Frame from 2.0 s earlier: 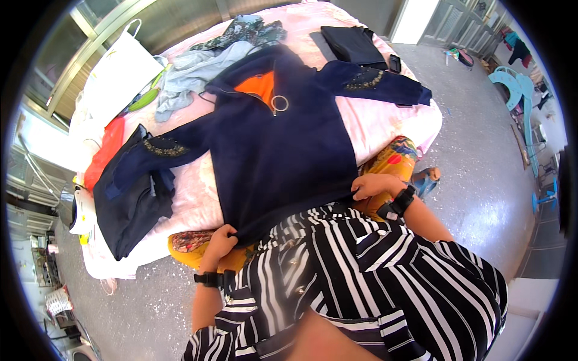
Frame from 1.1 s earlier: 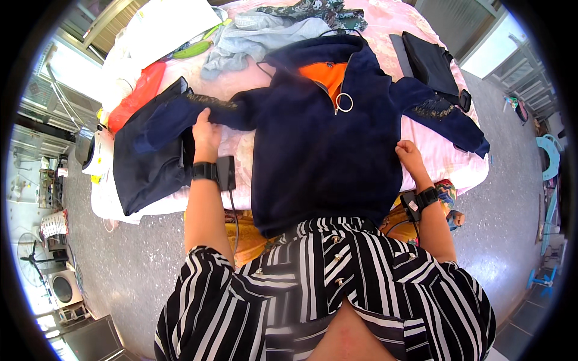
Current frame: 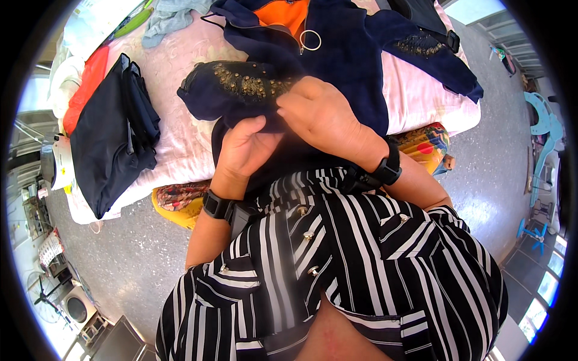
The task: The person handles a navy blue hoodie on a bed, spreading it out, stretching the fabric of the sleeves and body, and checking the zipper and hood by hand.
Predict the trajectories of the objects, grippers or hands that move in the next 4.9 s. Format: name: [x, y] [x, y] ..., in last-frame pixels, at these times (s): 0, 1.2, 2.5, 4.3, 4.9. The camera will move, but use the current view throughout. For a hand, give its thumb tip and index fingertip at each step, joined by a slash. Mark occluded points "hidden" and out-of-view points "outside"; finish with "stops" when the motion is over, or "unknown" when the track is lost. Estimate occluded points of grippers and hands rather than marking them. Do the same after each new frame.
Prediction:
left hand: [259, 116]/[274, 91] [253, 119]/[260, 94] [330, 138]/[342, 128] [317, 116]/[313, 123] [285, 114]/[282, 119]
right hand: [287, 112]/[290, 107] [291, 111]/[299, 110] [332, 104]/[322, 99] [335, 112]/[319, 109] [351, 101]/[333, 91]

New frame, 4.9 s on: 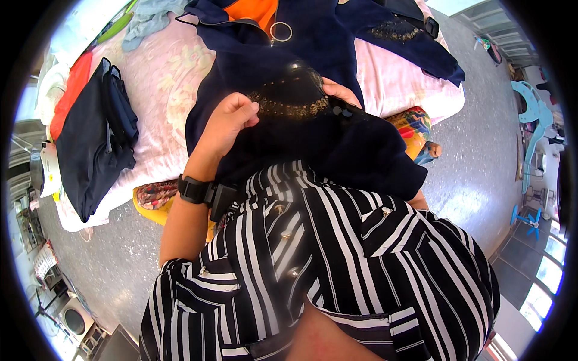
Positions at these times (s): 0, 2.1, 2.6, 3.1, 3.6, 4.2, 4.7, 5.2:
left hand: [255, 104]/[252, 109] [255, 125]/[259, 132] [255, 127]/[257, 130] [151, 157]/[151, 151] [232, 106]/[228, 104] [236, 94]/[233, 97] [206, 99]/[207, 106] [229, 100]/[231, 106]

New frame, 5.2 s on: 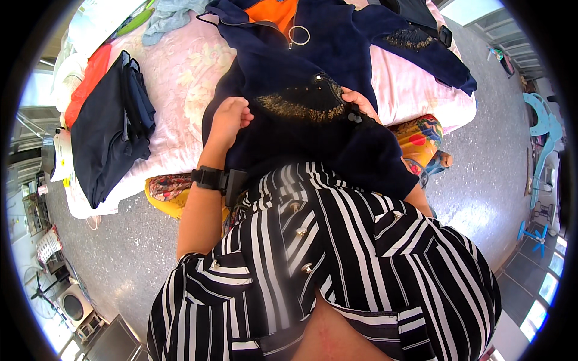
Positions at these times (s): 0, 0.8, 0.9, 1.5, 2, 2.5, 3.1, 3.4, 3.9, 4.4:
left hand: [246, 99]/[248, 105] [239, 105]/[241, 107] [240, 103]/[242, 106] [248, 89]/[251, 92] [238, 109]/[240, 107] [239, 107]/[236, 100] [257, 95]/[256, 95] [246, 98]/[249, 99] [248, 109]/[251, 113] [253, 113]/[256, 112]
right hand: [344, 99]/[334, 91] [341, 96]/[328, 90] [342, 96]/[330, 90] [342, 96]/[331, 89] [341, 96]/[330, 90] [342, 95]/[328, 88] [358, 44]/[348, 42] [269, 84]/[265, 83] [258, 103]/[256, 103] [260, 105]/[257, 106]

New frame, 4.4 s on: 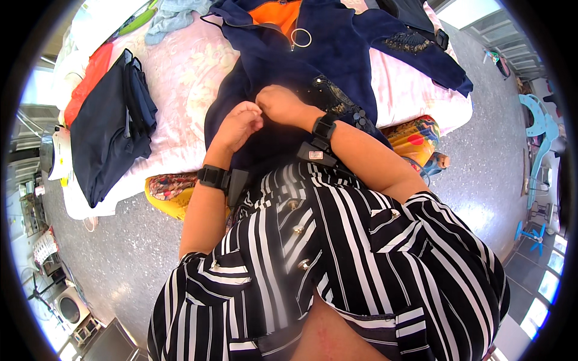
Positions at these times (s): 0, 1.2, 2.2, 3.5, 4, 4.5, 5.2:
left hand: [256, 112]/[259, 112] [292, 129]/[283, 131] [143, 208]/[145, 212] [273, 117]/[268, 105] [143, 99]/[146, 88] [195, 59]/[189, 46] [340, 51]/[338, 44]
right hand: [263, 105]/[260, 106] [301, 87]/[298, 88] [304, 86]/[302, 87] [255, 107]/[247, 104] [345, 54]/[344, 48] [351, 46]/[351, 52] [359, 58]/[346, 54]

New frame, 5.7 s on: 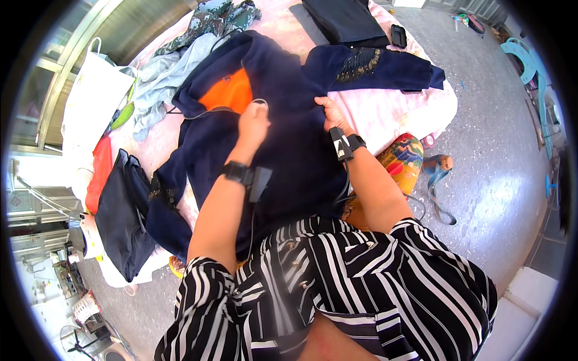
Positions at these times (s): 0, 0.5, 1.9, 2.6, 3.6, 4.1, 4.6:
navy blue hoodie with orange lining: [266, 140] [263, 148] [263, 152] [263, 152] [273, 149] [262, 148] [263, 150]
left hand: [263, 105]/[264, 114] [154, 262]/[155, 263] [223, 193]/[220, 186] [266, 183]/[263, 184] [200, 125]/[190, 119] [170, 118]/[169, 115] [180, 127]/[176, 121]
right hand: [315, 99]/[303, 99] [324, 109]/[318, 108] [325, 132]/[327, 121] [299, 147]/[299, 143] [316, 65]/[323, 62] [311, 69]/[313, 69] [316, 62]/[323, 60]

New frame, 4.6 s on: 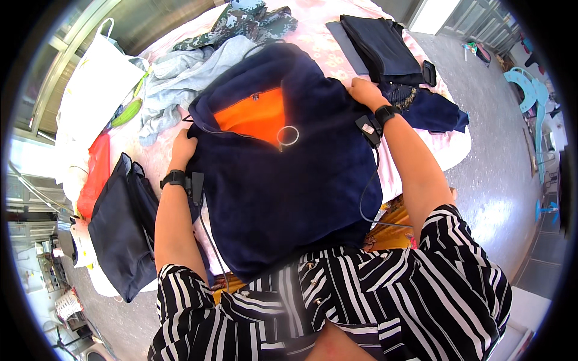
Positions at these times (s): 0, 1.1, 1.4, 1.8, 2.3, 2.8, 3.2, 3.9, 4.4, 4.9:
left hand: [193, 138]/[188, 131] [192, 137]/[192, 133] [179, 135]/[181, 129] [194, 137]/[193, 133] [203, 133]/[200, 127] [204, 100]/[202, 96] [221, 156]/[217, 137] [241, 165]/[240, 167] [251, 160]/[251, 160] [202, 109]/[196, 103]
right hand: [349, 87]/[355, 86] [334, 82]/[331, 82] [349, 86]/[348, 80] [331, 85]/[336, 84] [333, 86]/[337, 82] [323, 69]/[327, 69] [334, 94]/[335, 91] [298, 93]/[308, 80] [302, 81]/[301, 72] [307, 55]/[312, 48]

